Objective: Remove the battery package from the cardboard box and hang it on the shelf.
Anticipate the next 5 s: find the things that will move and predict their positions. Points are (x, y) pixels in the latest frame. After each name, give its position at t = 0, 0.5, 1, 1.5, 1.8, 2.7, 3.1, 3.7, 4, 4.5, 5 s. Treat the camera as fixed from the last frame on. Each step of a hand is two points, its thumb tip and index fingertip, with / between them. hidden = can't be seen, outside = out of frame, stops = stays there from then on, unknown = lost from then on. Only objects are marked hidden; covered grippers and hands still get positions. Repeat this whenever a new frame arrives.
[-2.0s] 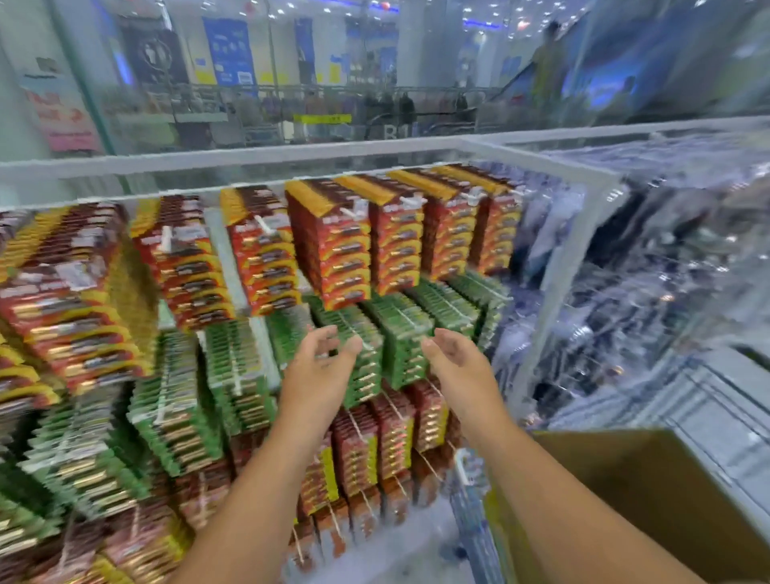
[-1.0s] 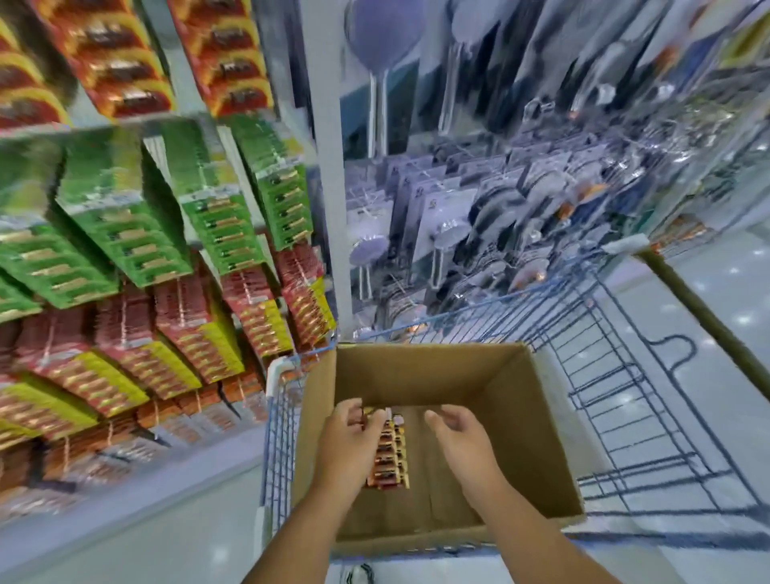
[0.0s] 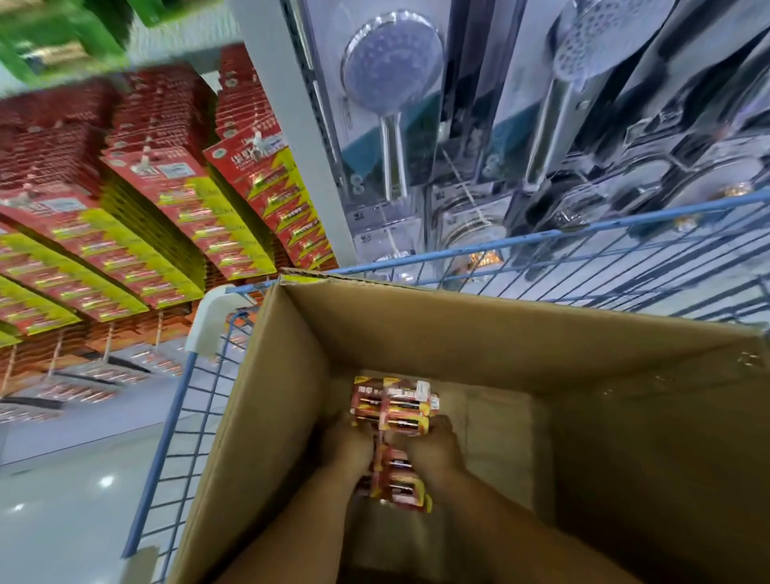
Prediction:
red and yellow battery pack: (404, 442) (468, 444) (534, 465) hidden hidden hidden hidden hidden hidden hidden hidden
left hand: (366, 423)/(364, 426) (390, 442)/(368, 421) (367, 431)/(361, 413) unknown
right hand: (384, 436)/(407, 426) (457, 439)/(458, 433) (547, 430)/(527, 418) unknown

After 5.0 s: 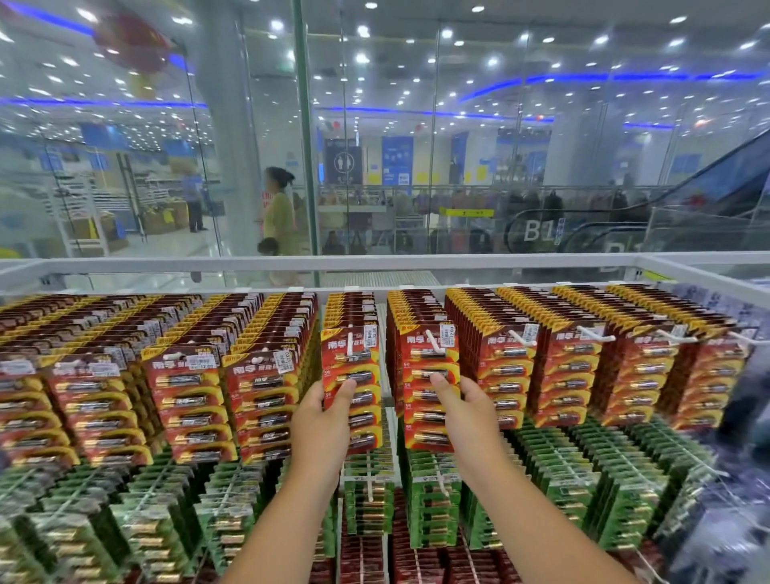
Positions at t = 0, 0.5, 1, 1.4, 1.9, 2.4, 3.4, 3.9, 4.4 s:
red and yellow battery pack: (353, 391) (354, 373) stops
red and yellow battery pack: (431, 388) (419, 377) (424, 373) stops
left hand: (355, 371)/(343, 375) (354, 383)/(327, 381) (414, 443)/(388, 416) (655, 583)/(601, 531) outside outside outside outside outside
right hand: (434, 362)/(433, 369) (425, 367)/(433, 367) (474, 449)/(495, 432) outside outside outside outside outside outside

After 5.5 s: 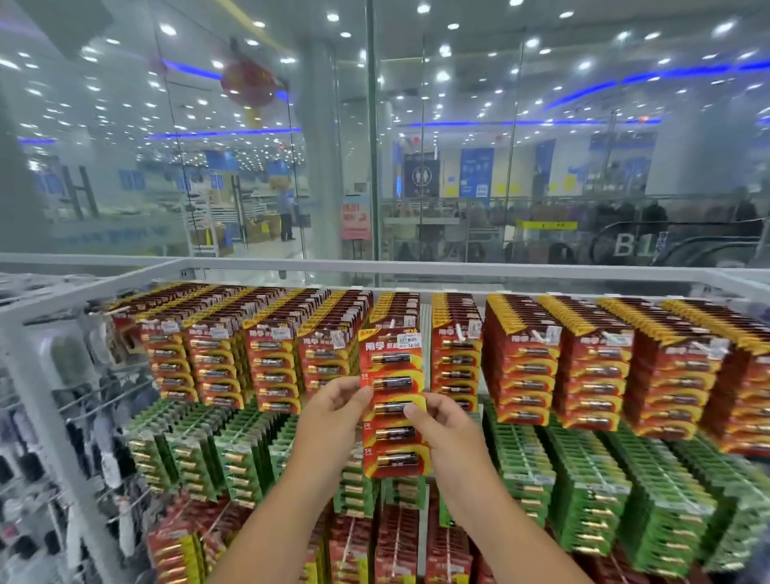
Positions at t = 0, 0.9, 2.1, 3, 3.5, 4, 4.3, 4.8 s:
red and yellow battery pack: (393, 402) (394, 365) stops
left hand: (367, 380)/(368, 374) (378, 359)/(372, 354) (518, 518)/(506, 489) outside outside outside outside unknown
right hand: (405, 402)/(402, 399) (402, 370)/(406, 369) outside outside outside outside unknown

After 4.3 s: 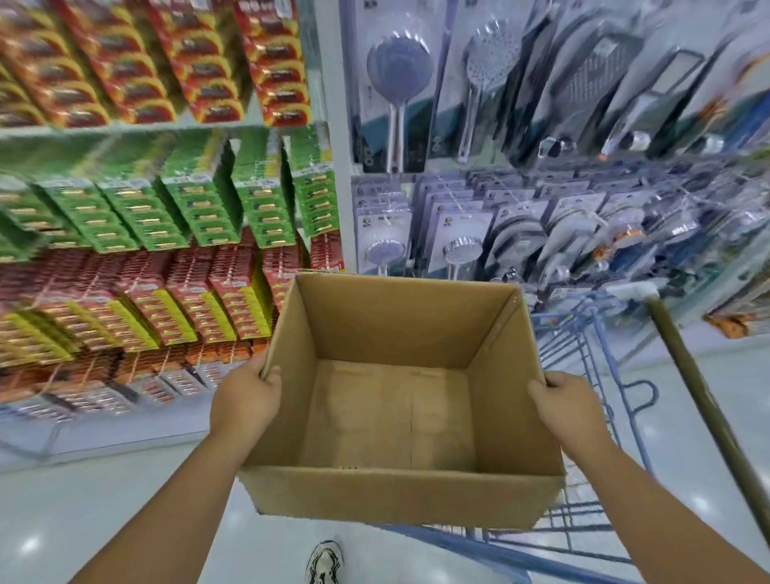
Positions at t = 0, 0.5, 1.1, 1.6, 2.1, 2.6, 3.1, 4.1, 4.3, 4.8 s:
open brown cardboard box: (403, 403) (260, 396) hidden hidden hidden hidden hidden hidden hidden hidden
left hand: (272, 364)/(270, 348) outside unknown
right hand: (537, 391)/(549, 407) (413, 294)/(419, 310) unknown

